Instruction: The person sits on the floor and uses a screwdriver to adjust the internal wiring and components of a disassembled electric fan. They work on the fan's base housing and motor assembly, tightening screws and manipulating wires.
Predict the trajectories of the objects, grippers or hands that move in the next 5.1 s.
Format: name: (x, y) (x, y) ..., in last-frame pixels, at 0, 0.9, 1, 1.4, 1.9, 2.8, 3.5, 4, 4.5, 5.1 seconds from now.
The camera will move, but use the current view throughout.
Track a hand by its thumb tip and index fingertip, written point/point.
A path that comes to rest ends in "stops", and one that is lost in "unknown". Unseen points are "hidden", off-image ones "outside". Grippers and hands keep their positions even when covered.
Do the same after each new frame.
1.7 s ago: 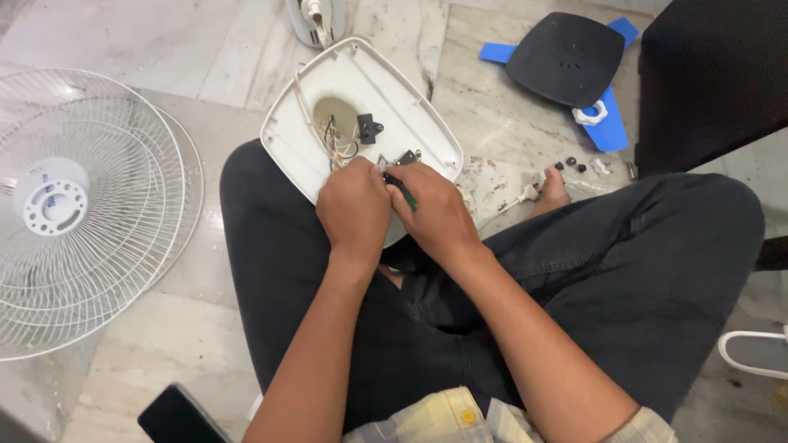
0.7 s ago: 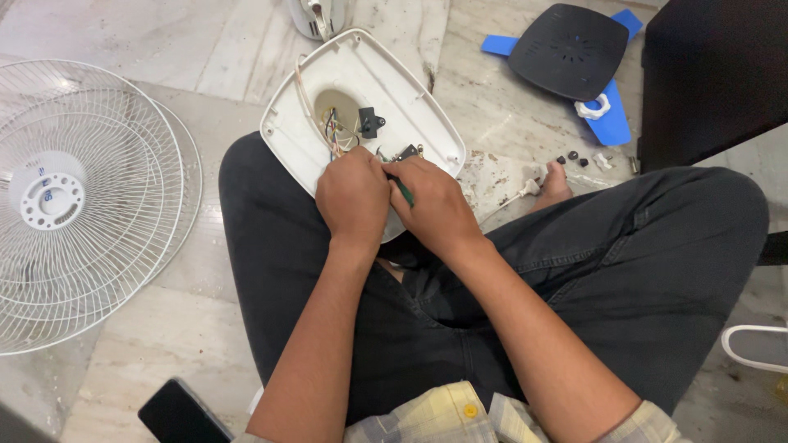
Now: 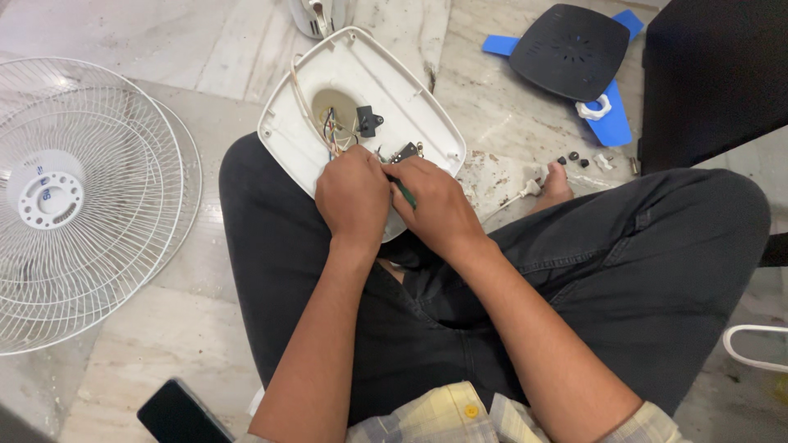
green screwdriver: (405, 193) (403, 194) (404, 194) (403, 198) (402, 196) (394, 201) (393, 203) (393, 202) (411, 192) (440, 158)
left hand: (372, 155)/(370, 166) (373, 154)/(370, 165) (373, 155)/(370, 166) (370, 155)/(368, 167) (369, 153)/(367, 165) (370, 157)/(369, 170) (370, 157)/(368, 173) (369, 157)/(369, 173) (365, 153)/(366, 159) (408, 167)/(406, 174)
right hand: (393, 191)/(386, 167) (390, 191)/(386, 169) (391, 190)/(385, 168) (390, 191)/(387, 171) (389, 191)/(384, 169) (384, 193)/(380, 174) (384, 190)/(378, 171) (383, 193)/(378, 173) (396, 182)/(389, 159) (424, 160)/(426, 148)

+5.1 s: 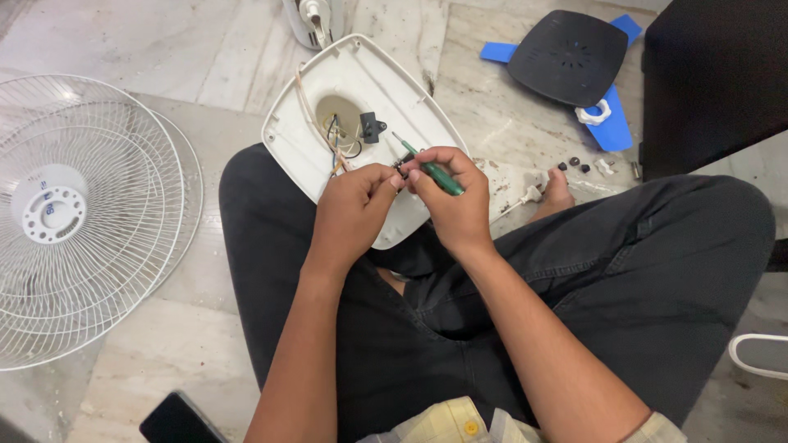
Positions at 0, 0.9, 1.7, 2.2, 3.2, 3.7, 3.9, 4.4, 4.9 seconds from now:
green screwdriver: (431, 169) (427, 167) (416, 177) (462, 168) (504, 59) outside outside outside outside
white fan base housing: (364, 138) (363, 137) (369, 135) (365, 138) (383, 15) outside outside outside outside
left hand: (398, 179)/(398, 186) (394, 175)/(396, 186) (369, 162)/(371, 151) (361, 171)/(373, 145) (319, 15)/(333, 13) outside outside outside (423, 147)/(403, 127)
right hand: (415, 171)/(417, 159) (407, 179)/(415, 158) (407, 183)/(405, 165) (450, 158)/(452, 149) (482, 67)/(493, 38) outside outside outside outside

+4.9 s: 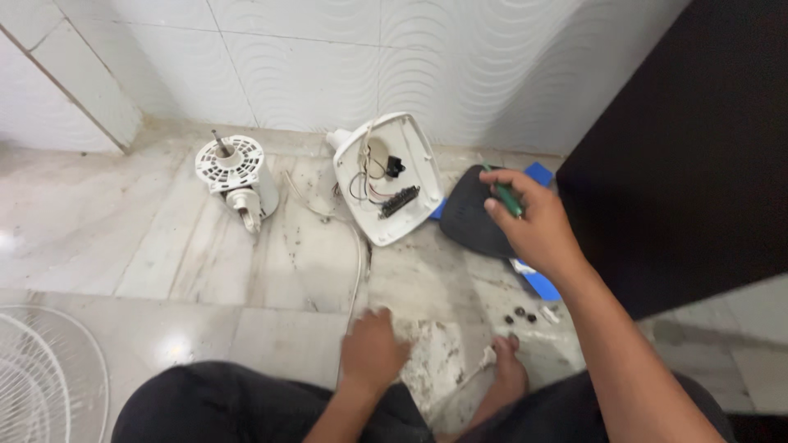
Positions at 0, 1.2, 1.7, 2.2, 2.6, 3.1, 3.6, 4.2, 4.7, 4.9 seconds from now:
green screwdriver: (504, 194) (501, 220) (482, 176) (479, 175) (471, 199) (309, 222) (286, 218) (308, 212) (300, 207) (309, 213)
white fan motor: (236, 176) (236, 176) (236, 176) (236, 176) (236, 176) (236, 176) (212, 159) (204, 156) (211, 174) (212, 187)
white power cord with plug: (488, 357) (456, 90) (334, 76) (328, 109) stops
left hand: (411, 344)/(386, 320) (415, 168)/(410, 169) (371, 62)/(363, 61) (432, 119)/(386, 68) (286, 257)/(262, 214) (267, 240)/(224, 227) (262, 202)/(242, 210) (231, 211)/(223, 215) (234, 225)/(225, 223) (240, 235)/(229, 231)
right hand: (486, 203)/(483, 178) (474, 223)/(476, 206) (457, 175)/(466, 159) (461, 177)/(465, 162) (453, 207)/(453, 193) (289, 228)/(290, 213) (268, 225)/(269, 211) (288, 219)/(289, 204) stops

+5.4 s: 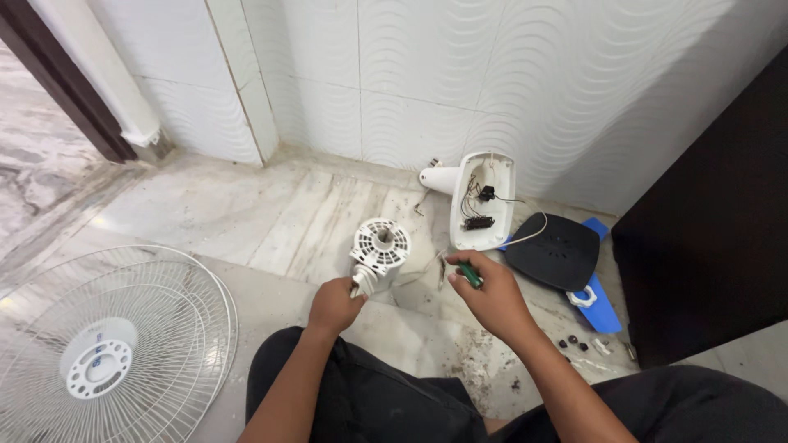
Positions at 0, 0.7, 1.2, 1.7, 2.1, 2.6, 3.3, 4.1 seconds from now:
green screwdriver: (469, 272) (470, 285) (476, 298) (487, 321) (504, 321) (529, 353) (490, 322) (549, 274)
white fan motor: (380, 253) (409, 292) (409, 293) (413, 308) (425, 315) (407, 308) (405, 308) (451, 329)
left hand: (365, 295)/(354, 291) (372, 320)/(366, 311) (374, 325)/(374, 332) (379, 338)/(367, 300) (383, 351)/(367, 309) (408, 342)/(376, 273) (403, 350)/(394, 290) (425, 368)/(429, 292)
right hand: (450, 275)/(450, 258) (454, 292)/(455, 275) (463, 307)/(462, 288) (474, 328)/(473, 309) (490, 327)/(491, 312) (511, 360)/(514, 344) (481, 315)/(485, 315) (532, 282)/(526, 272)

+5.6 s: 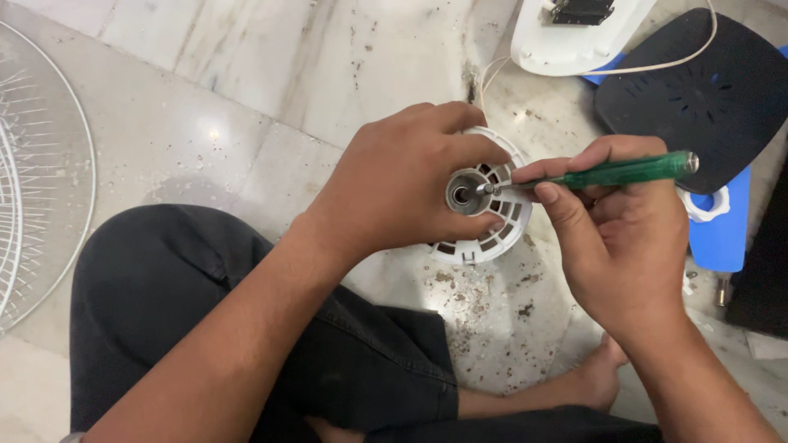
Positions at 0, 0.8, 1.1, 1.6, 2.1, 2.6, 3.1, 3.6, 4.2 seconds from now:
green screwdriver: (603, 175) (592, 175) (588, 179) (582, 147) (571, 160) (552, 157) (554, 173) (560, 171) (549, 174)
white fan motor: (480, 201) (483, 205) (480, 207) (471, 233) stops
left hand: (494, 226)/(499, 165) (494, 214)/(507, 174) (497, 217)/(507, 180) (512, 197)/(526, 114) (553, 196)/(578, 149) (544, 192)/(552, 168) (531, 206)/(537, 185) (541, 200)/(532, 182) (535, 197)/(504, 183)
right hand: (548, 184)/(584, 158) (543, 191)/(576, 159) (535, 193)/(567, 162) (523, 182)/(534, 146) (525, 189)/(526, 173) (617, 169)/(661, 97) (557, 166)/(572, 117) (552, 172)/(574, 127) (550, 177)/(562, 128)

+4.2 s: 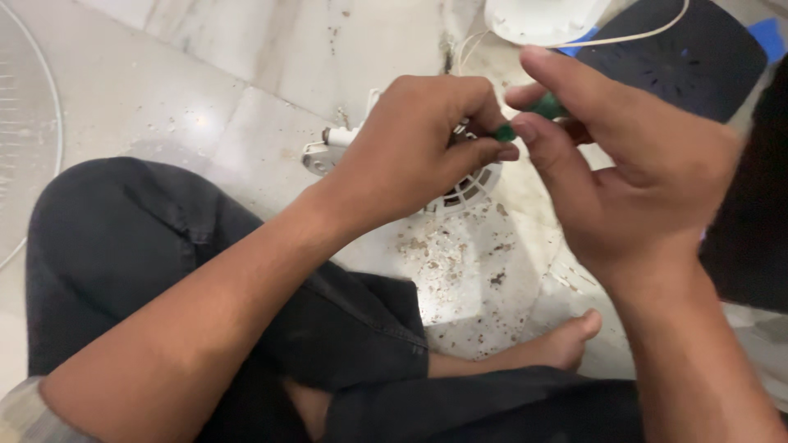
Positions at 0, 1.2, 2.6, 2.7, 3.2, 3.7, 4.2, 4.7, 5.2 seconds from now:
green screwdriver: (527, 119) (546, 109) (521, 124) (521, 123) (519, 126) (515, 125) (514, 120) (513, 117) (531, 124)
left hand: (514, 149)/(484, 135) (500, 146)/(500, 134) (492, 144)/(504, 134) (489, 146)/(498, 136) (490, 151)/(491, 138) (489, 155)/(505, 144) (489, 153)/(483, 142) (486, 146)/(503, 130) (494, 154)/(487, 139)
right hand: (527, 120)/(538, 62) (542, 115)/(568, 56) (540, 103)/(581, 106) (541, 99)/(579, 107) (540, 110)/(569, 100) (532, 104)/(561, 94) (525, 107)/(559, 82) (528, 110)/(551, 87) (526, 107)/(591, 102)

